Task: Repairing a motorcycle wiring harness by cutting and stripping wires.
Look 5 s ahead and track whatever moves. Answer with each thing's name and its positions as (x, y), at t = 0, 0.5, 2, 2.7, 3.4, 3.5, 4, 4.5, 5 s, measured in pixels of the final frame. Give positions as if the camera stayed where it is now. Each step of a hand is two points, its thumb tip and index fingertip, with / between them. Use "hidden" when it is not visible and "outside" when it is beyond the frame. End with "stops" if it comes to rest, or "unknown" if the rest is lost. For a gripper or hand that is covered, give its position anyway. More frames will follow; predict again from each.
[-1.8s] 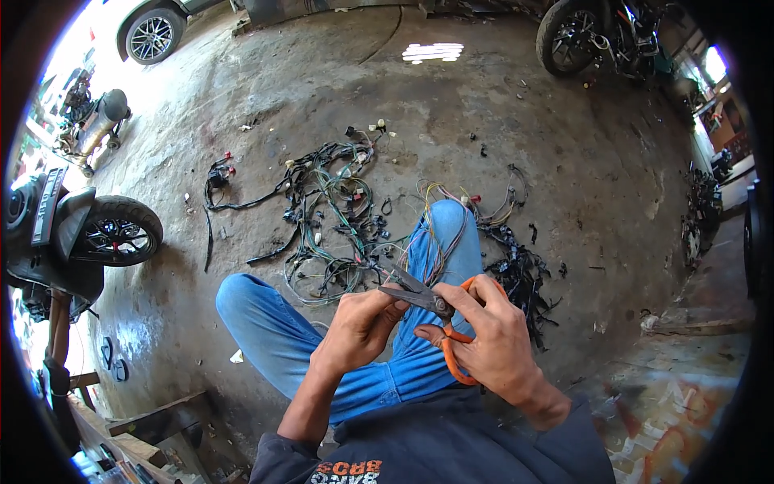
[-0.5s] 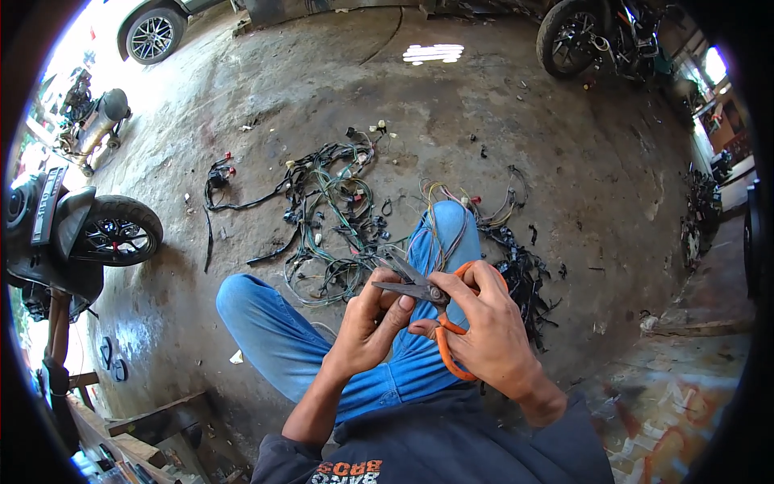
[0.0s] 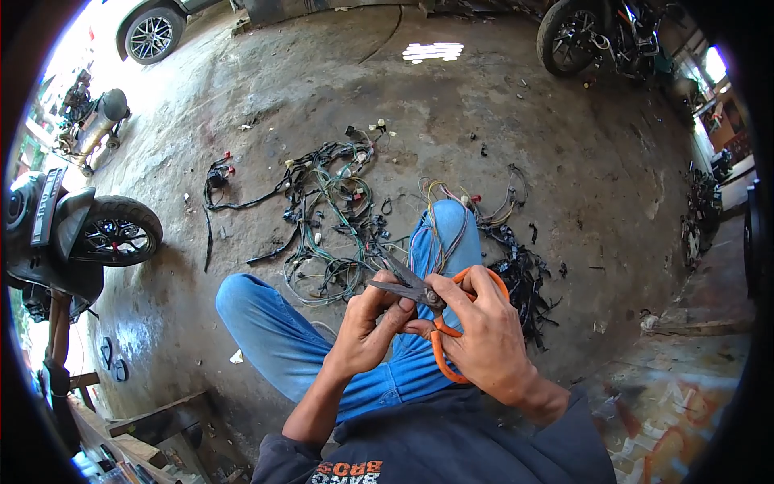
left hand: (408, 302)/(411, 293) (405, 301)/(406, 297) (411, 306)/(415, 294) (409, 306)/(413, 308) (405, 311)/(412, 309) (404, 311)/(411, 309) (403, 313)/(409, 310) (403, 309)/(412, 303) (402, 309)/(410, 302)

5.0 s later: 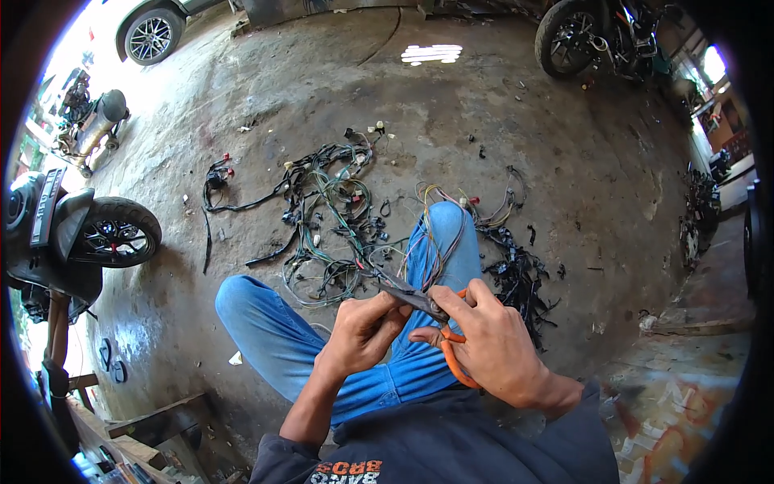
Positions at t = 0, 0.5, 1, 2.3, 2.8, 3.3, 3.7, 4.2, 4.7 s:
orange-handled scissors: (444, 317) (487, 337) (436, 366) stops
left hand: (402, 311)/(409, 304) (403, 301)/(411, 295) (408, 302)/(419, 265) (408, 299)/(420, 257) (406, 313)/(403, 256) (393, 305)/(392, 246) (428, 313)/(411, 255) (434, 289)/(442, 262) (379, 258)/(406, 236)
right hand: (420, 337)/(437, 296) (457, 327)/(479, 308) (442, 375)/(451, 353) (439, 253)/(448, 251) (529, 234)/(520, 226) (511, 285)/(512, 270) (494, 268)/(506, 244) (452, 287)/(461, 280) (551, 271)/(548, 260)

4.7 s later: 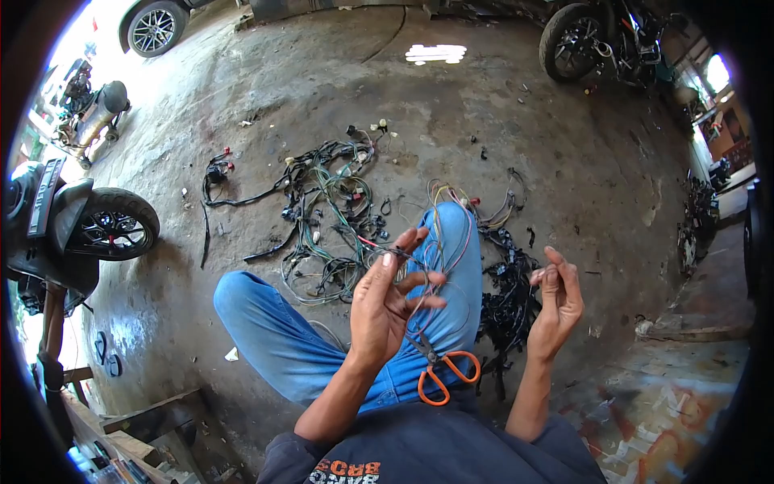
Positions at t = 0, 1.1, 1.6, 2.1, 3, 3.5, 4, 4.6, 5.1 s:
bundle of yellow, red and brown wires: (449, 236) (452, 231) (445, 223) (442, 229) (444, 235) (445, 233) (404, 234) (389, 265) (387, 269)
black-sleeved harness with green wires: (335, 215) (337, 218) (330, 218) (315, 215) (316, 212) (322, 214) (310, 219) (322, 208) (325, 207)
left hand: (383, 256)/(409, 235) (404, 280)/(429, 274) (392, 275)/(420, 282) (356, 267)/(382, 283) (343, 254)/(358, 250) (353, 242)/(365, 253) (240, 242)/(259, 240) (335, 228)/(363, 220) (380, 253)/(393, 245)
right hand: (551, 273)/(549, 262) (442, 293)/(448, 268) (414, 286)/(420, 271) (379, 292)/(384, 286) (372, 290)/(374, 293) (405, 277)/(404, 281) (495, 256)/(479, 260) (528, 271)/(524, 264) (506, 288)/(510, 278)

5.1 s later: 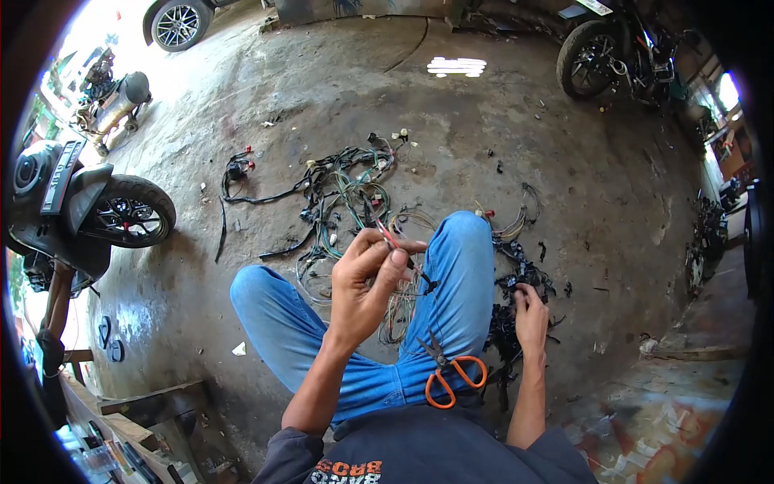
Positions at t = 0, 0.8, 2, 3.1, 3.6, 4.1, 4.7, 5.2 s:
bundle of yellow, red and brown wires: (406, 269) (400, 278) (396, 285) (397, 260) (421, 224) (460, 112) (457, 98) (493, 74)
black-sleeved harness with green wires: (351, 207) (350, 221) (350, 230) (349, 218) (343, 211) stops
left hand: (401, 253)/(413, 247) (406, 320)/(416, 311) (320, 192)/(342, 186) (383, 269)/(375, 275) (404, 238)/(397, 207) (387, 223)/(384, 224) (405, 245)/(375, 223) (433, 231)/(424, 214)
right hand: (516, 298)/(519, 288) (420, 263)/(403, 252) (374, 328)/(367, 323) (515, 166)/(522, 157) (418, 227)/(405, 193) (508, 92)/(500, 75) (492, 103)/(482, 99) (553, 89)/(533, 84)

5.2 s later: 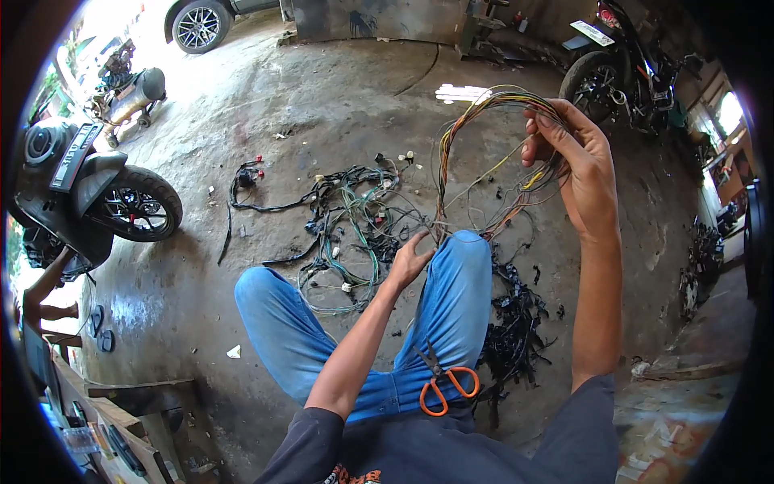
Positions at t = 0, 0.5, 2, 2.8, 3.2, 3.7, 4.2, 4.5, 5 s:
bundle of yellow, red and brown wires: (498, 103) (504, 122) (527, 260) stops
black-sleeved harness with green wires: (356, 223) (356, 223) (352, 228) (361, 236) (363, 247) (368, 240) (366, 232) (369, 223) (364, 212)
left hand: (434, 249)/(425, 233) (372, 226)/(376, 239) (357, 224)/(364, 226) (390, 332)/(415, 342) (335, 237)/(364, 233) (323, 241)/(349, 226) (302, 237)/(328, 227) (290, 230)/(316, 220) (272, 219)/(299, 206)
right hand: (548, 118)/(532, 113) (569, 137)/(559, 133) (516, 270)/(513, 262) (413, 282)/(399, 270) (433, 304)/(419, 282) (492, 255)/(487, 243) (491, 246)/(479, 251) (487, 231)/(472, 236) (479, 206)/(462, 212)

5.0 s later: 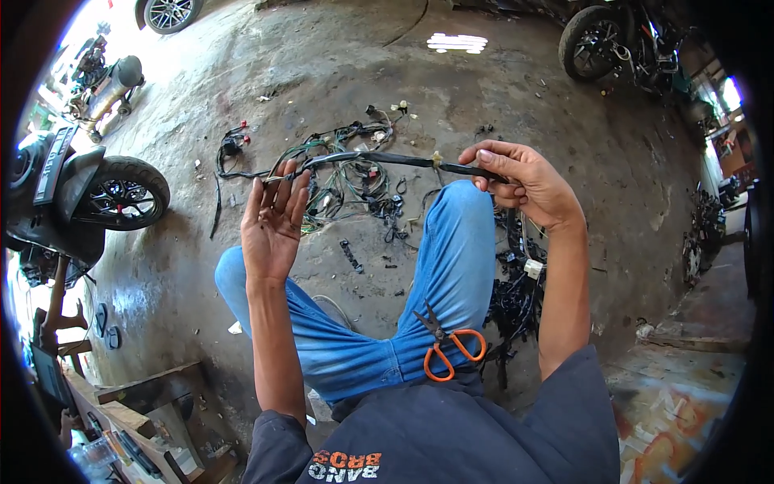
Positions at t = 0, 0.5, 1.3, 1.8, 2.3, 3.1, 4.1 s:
orange-handled scissors: (444, 341) (444, 341) (444, 341) (444, 341) (445, 340) (402, 318) (405, 299)
black-sleeved harness with green wires: (352, 165) (351, 163) (366, 192) (349, 183) (353, 180) (343, 194) (350, 194)
left hand: (253, 184)/(281, 167) (249, 169)/(284, 158) (405, 244)/(431, 238) (360, 225)/(395, 212) (349, 213)/(390, 217) (348, 219)/(375, 238) (368, 233)/(390, 248)
right hand: (484, 152)/(464, 160) (489, 155)/(466, 166) (408, 185)/(397, 168) (440, 245)/(438, 219) (446, 372)/(457, 334) (406, 320)/(385, 331) (405, 303)/(396, 319)

